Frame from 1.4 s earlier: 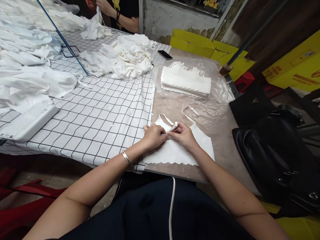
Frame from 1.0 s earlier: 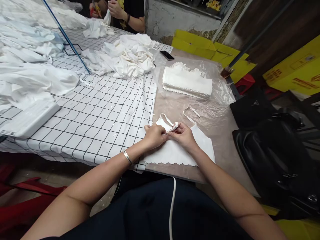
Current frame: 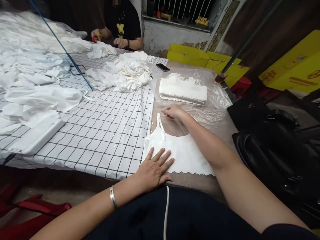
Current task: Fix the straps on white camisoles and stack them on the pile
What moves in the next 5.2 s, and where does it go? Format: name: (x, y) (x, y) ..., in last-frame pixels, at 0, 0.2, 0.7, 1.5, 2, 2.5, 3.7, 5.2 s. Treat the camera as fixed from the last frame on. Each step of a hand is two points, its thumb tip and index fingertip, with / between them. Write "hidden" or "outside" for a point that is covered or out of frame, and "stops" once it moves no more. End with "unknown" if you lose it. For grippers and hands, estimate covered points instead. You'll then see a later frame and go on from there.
left hand: (171, 179)/(174, 159) (180, 180)/(182, 160) (198, 188)/(207, 173) (203, 187)/(207, 173) (202, 135)/(206, 142) (205, 136)/(207, 138) (188, 147)/(184, 144) (193, 158)/(195, 149)
right hand: (161, 110)/(166, 112) (185, 107)/(191, 111) (186, 128)/(191, 124) (196, 121)/(200, 120) (206, 156)/(210, 148) (206, 147)/(199, 149) (203, 145)/(203, 142) (194, 138)/(194, 134)

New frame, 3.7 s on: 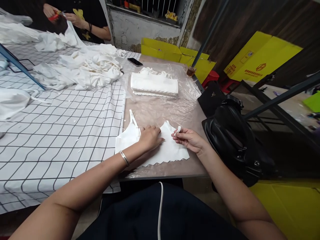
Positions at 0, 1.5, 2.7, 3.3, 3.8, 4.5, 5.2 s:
white camisole with scalloped hem: (153, 148) (151, 145) (153, 147) (159, 137) (164, 42) (157, 83) (155, 80)
left hand: (163, 139)/(159, 137) (168, 149)/(169, 140) (121, 152)/(116, 157) (123, 128)/(123, 125) (132, 36)/(134, 28) (151, 83)/(149, 78) (90, 48)/(92, 50)
right hand: (174, 135)/(175, 132) (166, 130)/(167, 126) (184, 148)/(190, 153) (192, 126)/(197, 129) (190, 50)/(193, 49) (162, 87)/(164, 82) unknown

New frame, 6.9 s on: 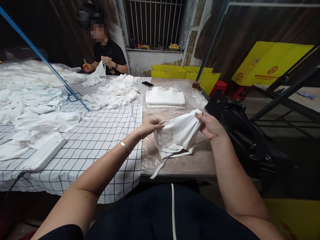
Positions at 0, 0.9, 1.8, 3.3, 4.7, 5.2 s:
white camisole with scalloped hem: (178, 133) (175, 145) (181, 119) (174, 105) (175, 112) (169, 145)
left hand: (166, 127)/(162, 128) (162, 139)/(159, 138) (206, 83)/(205, 79) (175, 81)/(168, 86) (141, 106)/(147, 112) (139, 154)/(143, 160)
right hand: (194, 114)/(195, 114) (185, 132)/(182, 130) (189, 87)/(217, 56) (199, 93)/(202, 87) (205, 120)/(205, 116) (202, 149)/(201, 151)

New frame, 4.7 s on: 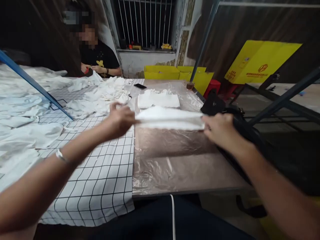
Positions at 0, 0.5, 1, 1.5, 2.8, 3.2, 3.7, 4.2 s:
white camisole with scalloped hem: (169, 119) (165, 156) (167, 165) (166, 170) (166, 169) (164, 169) (164, 170) (167, 171)
left hand: (130, 117)/(136, 122) (130, 171)/(135, 177) (130, 188)/(133, 187) (146, 197)/(147, 178) (148, 136)/(147, 138) (149, 134)/(151, 132) stops
right hand: (202, 127)/(202, 123) (200, 160)/(200, 161) (209, 181)/(209, 182) (200, 189)/(198, 186) (159, 124)/(161, 127) (146, 135)/(153, 136) (154, 151)/(154, 155) (156, 150)/(161, 148)

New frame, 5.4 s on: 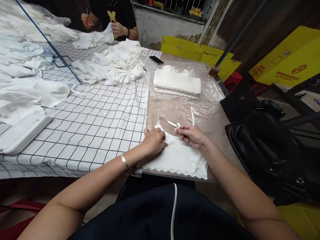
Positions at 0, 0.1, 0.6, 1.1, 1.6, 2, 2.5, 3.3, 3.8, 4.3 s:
white camisole with scalloped hem: (176, 156) (176, 156) (174, 158) (174, 158) (174, 158) (173, 154) (167, 152) (168, 153) (172, 155) (173, 156)
left hand: (166, 145)/(163, 143) (165, 144)/(164, 141) (167, 142)/(164, 142) (165, 142)/(163, 144) (170, 174)/(172, 156) (168, 184)/(171, 162) (219, 198)/(232, 182) (205, 136)/(208, 147) (205, 136)/(210, 137) (196, 127)/(200, 127)
right hand: (175, 131)/(177, 131) (173, 132)/(176, 133) (170, 137)/(173, 139) (169, 139)/(171, 142) (165, 130)/(166, 125) (173, 112)/(174, 110) (195, 117)/(196, 120) (190, 105)/(193, 104) (217, 147)/(216, 144) (211, 162)/(203, 167)

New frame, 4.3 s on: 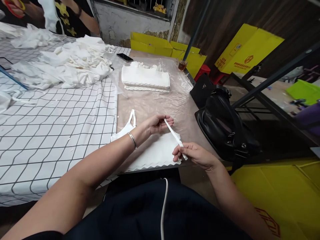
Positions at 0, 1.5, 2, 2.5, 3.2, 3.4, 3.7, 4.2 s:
white camisole with scalloped hem: (149, 150) (147, 150) (145, 150) (147, 150) (153, 150) (155, 150) (152, 81) (148, 73)
left hand: (167, 118)/(169, 117) (165, 138)/(162, 139) (165, 146)/(165, 133) (166, 174)/(169, 157) (118, 156)/(111, 165) (112, 142)/(107, 141) (111, 65)/(110, 56) (129, 71)/(128, 67)
right hand: (177, 146)/(173, 153) (166, 134)/(167, 133) (166, 128)/(168, 124) (166, 109)/(169, 107) (179, 155)/(188, 160) (193, 136)/(197, 138) (190, 63)/(195, 64) (165, 73)/(169, 73)

